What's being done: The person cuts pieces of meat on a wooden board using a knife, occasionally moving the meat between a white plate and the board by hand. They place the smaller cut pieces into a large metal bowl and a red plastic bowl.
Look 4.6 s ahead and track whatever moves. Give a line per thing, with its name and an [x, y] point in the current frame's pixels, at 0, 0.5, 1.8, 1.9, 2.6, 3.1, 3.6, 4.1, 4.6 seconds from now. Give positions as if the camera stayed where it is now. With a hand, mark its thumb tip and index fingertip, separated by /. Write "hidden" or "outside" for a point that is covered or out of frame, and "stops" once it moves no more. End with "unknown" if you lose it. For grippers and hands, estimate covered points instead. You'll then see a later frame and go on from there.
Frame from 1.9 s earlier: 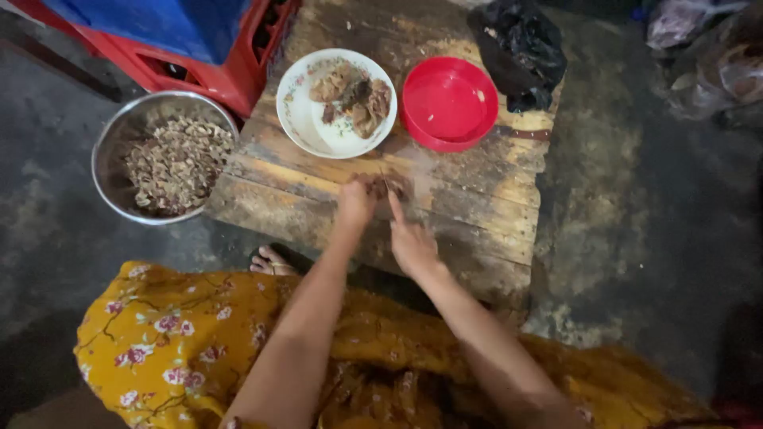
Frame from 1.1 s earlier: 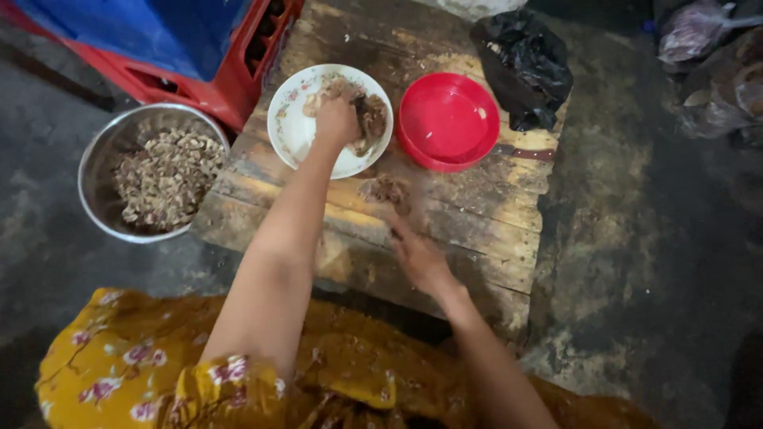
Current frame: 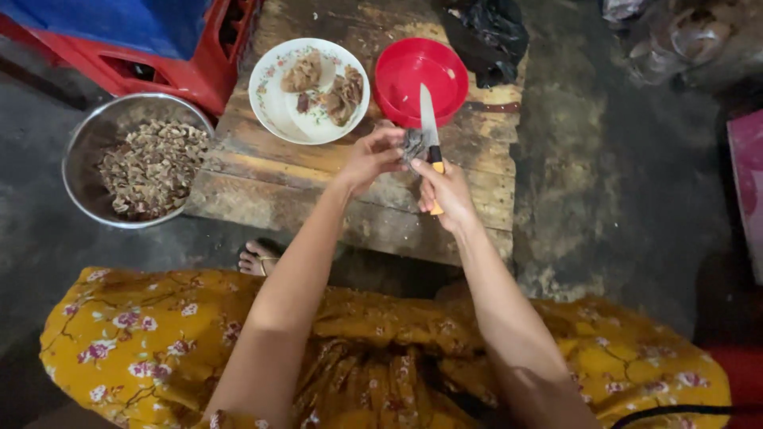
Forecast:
kitchen knife with black and orange handle: [432, 141] [424, 151] [366, 188] [359, 188] [356, 191] [353, 187] [360, 202] [360, 191] [356, 186]
dark grey piece of meat: [412, 145] [405, 162] [343, 165] [345, 169] [347, 181] stops
left hand: [399, 152]/[402, 133] [408, 166]/[400, 156] [342, 176]/[331, 161] [341, 174]/[332, 155] [341, 194]/[336, 185] [334, 182]/[334, 182] [334, 173]/[335, 172] [331, 174]/[340, 165] [332, 184]/[347, 163]
right hand: [416, 163]/[423, 171] [411, 179]/[424, 184] [373, 211]/[376, 187] [365, 214]/[366, 187] [361, 217]/[364, 189] [369, 222]/[361, 184] [365, 229]/[365, 199] [363, 211]/[367, 184] [365, 209]/[363, 178]

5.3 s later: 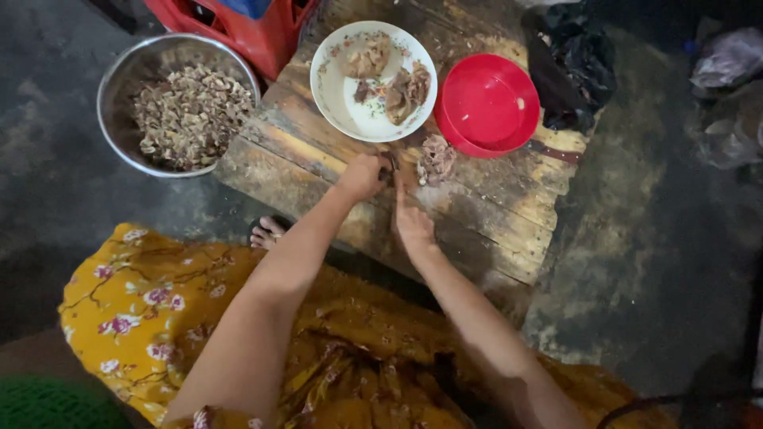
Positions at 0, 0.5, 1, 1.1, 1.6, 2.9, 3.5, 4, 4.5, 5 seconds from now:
kitchen knife with black and orange handle: [396, 174] [399, 201] [393, 177] [393, 176] [388, 172] [409, 202] [403, 188] [400, 185] [400, 184] [388, 171]
right hand: [405, 212]/[405, 177] [407, 248]/[410, 209] [397, 210]/[404, 178] [394, 211]/[401, 177] [388, 208]/[395, 175] [409, 228]/[419, 200] [418, 236]/[413, 189] [404, 223]/[407, 185] [400, 219]/[407, 185] [395, 213]/[394, 171]

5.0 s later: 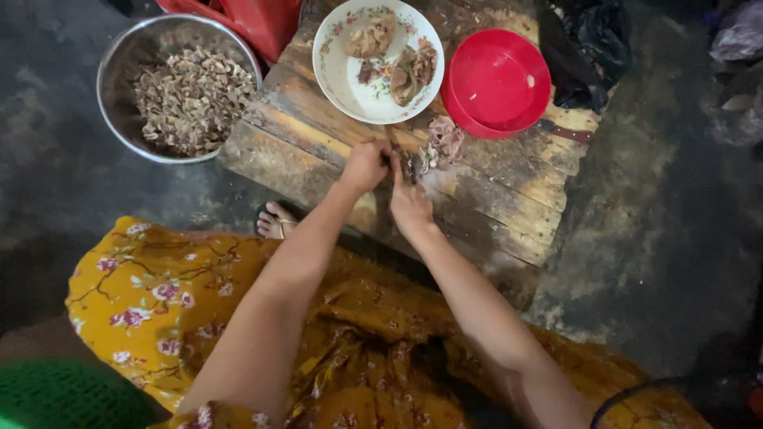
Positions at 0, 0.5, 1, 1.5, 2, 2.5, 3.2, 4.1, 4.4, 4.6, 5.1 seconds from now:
kitchen knife with black and orange handle: [393, 151] [407, 195] [434, 178] [417, 173] [413, 156] [412, 173] [407, 175] [401, 176] [396, 153] [404, 175] [389, 159]
dark grey piece of meat: [391, 157] [397, 155] [410, 150] [405, 152] stops
left hand: [388, 163]/[388, 157] [386, 156]/[394, 142] [411, 156]/[406, 143] [394, 163]/[402, 146] [404, 171]/[407, 158] [397, 159]/[401, 154] [392, 155]/[393, 148] [386, 163]/[385, 157] [385, 169]/[386, 165] [383, 162]/[385, 162] [383, 160]/[381, 157]
right hand: [401, 195]/[400, 152] [410, 234]/[416, 197] [433, 216]/[443, 181] [417, 208]/[425, 174] [420, 198]/[422, 159] [412, 209]/[419, 173] [411, 209]/[418, 172] [407, 210]/[412, 174] [398, 192]/[406, 159] [407, 205]/[413, 171] [399, 196]/[396, 158]

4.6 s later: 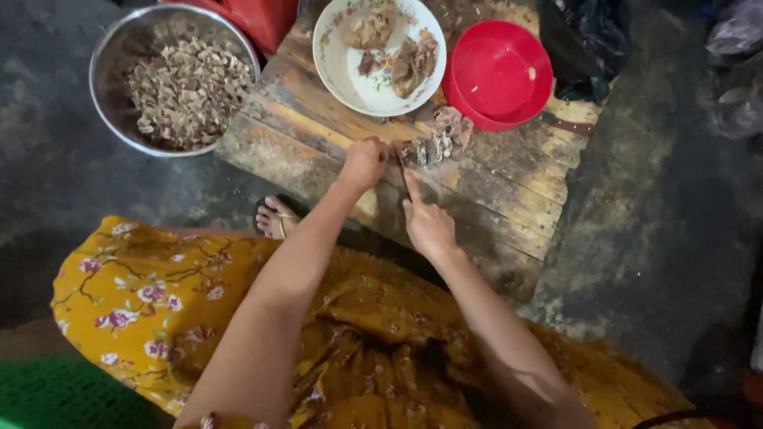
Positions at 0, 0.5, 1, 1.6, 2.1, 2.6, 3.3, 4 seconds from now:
kitchen knife with black and orange handle: [403, 174] [388, 157] [440, 207] [462, 195] [427, 181] [427, 168] [420, 167] [415, 174]
dark grey piece of meat: [404, 153] [405, 154] [424, 152] [431, 156] [423, 158] [421, 155] [415, 152] [416, 150]
left hand: [382, 160]/[383, 160] [382, 158]/[380, 155] [413, 160]/[425, 160] [416, 155]/[421, 150] [410, 160]/[412, 152] [407, 158]/[411, 152] [404, 152]/[407, 150] [397, 148]/[398, 148]
right hand: [406, 204]/[413, 169] [398, 194]/[395, 156] [453, 240]/[453, 206] [460, 226]/[470, 191] [427, 215]/[435, 181] [428, 204]/[437, 168] [423, 207]/[430, 169] [418, 212]/[425, 175]

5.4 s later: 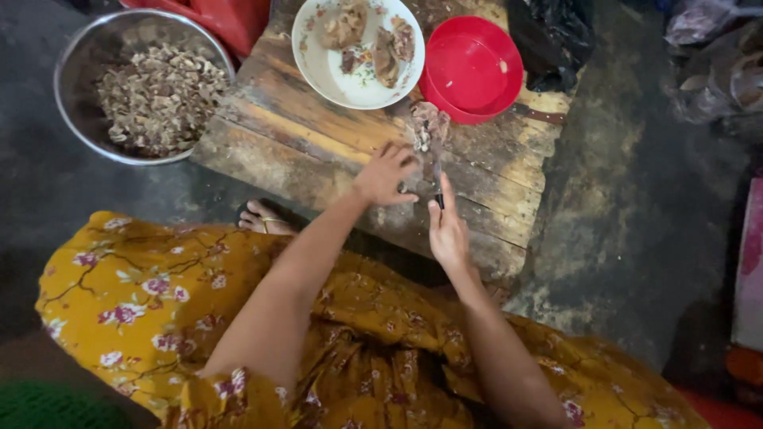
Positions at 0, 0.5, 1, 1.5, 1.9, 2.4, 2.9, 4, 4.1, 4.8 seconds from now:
kitchen knife with black and orange handle: [438, 176] [424, 165] [415, 155] [454, 158] [432, 169] [445, 175] [398, 179] [389, 163] [384, 146] [383, 158]
dark grey piece of meat: [418, 143] [418, 138] [418, 138] [418, 138] [416, 137] [410, 152] [394, 157] [389, 149] stops
left hand: [420, 198]/[413, 158] [324, 135]/[334, 120] [252, 96]/[254, 89] [341, 164]/[348, 160] [401, 150]/[415, 135] [400, 158]/[407, 150] [392, 160]/[392, 153] [382, 159]/[380, 152] [379, 158]/[377, 153] [375, 148]/[376, 146]
right hand: [432, 201]/[448, 174] [422, 196]/[435, 166] [415, 186]/[426, 153] [448, 179]/[464, 155] [427, 200]/[440, 170] [440, 206]/[450, 185] [413, 221]/[408, 179] [403, 204]/[397, 164] [396, 190]/[391, 156] [385, 189]/[390, 156]

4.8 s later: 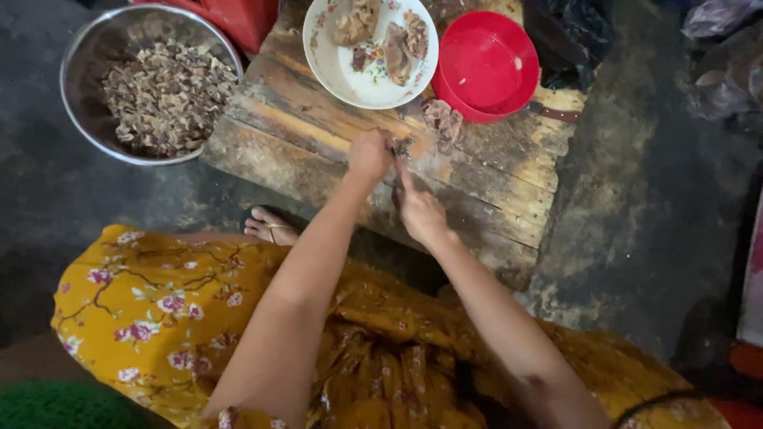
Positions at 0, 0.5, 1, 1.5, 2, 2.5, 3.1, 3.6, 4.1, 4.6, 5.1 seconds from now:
kitchen knife with black and orange handle: [396, 161] [403, 189] [391, 165] [398, 171] [394, 172] [413, 191] [412, 164] [379, 162] [382, 170] stops
dark grey piece of meat: [399, 148] [400, 151] [396, 151] [401, 148] [398, 152] [391, 146] [427, 154] [425, 147] stops
bunch of pinkish-brown meat slices: [442, 119] [442, 119] [442, 119] [442, 119] [442, 119] [452, 132] [392, 139] [383, 140] [387, 142] [378, 139] [381, 149]
left hand: [386, 149]/[387, 147] [383, 145]/[379, 144] [383, 153]/[384, 153] [382, 146]/[385, 147] [386, 147]/[390, 144] [439, 129]/[446, 111] [377, 143]/[370, 142] [366, 145]/[365, 138] [365, 141]/[362, 136] [362, 140]/[353, 143] [368, 156]/[365, 152]
right hand: [398, 193]/[403, 159] [410, 227]/[414, 192] [406, 205]/[399, 166] [409, 208]/[409, 173] [399, 208]/[402, 173] [415, 219]/[416, 187] [412, 202]/[417, 166] [393, 197]/[383, 158] [388, 202]/[389, 170] [398, 210]/[397, 174] [394, 195]/[393, 164]

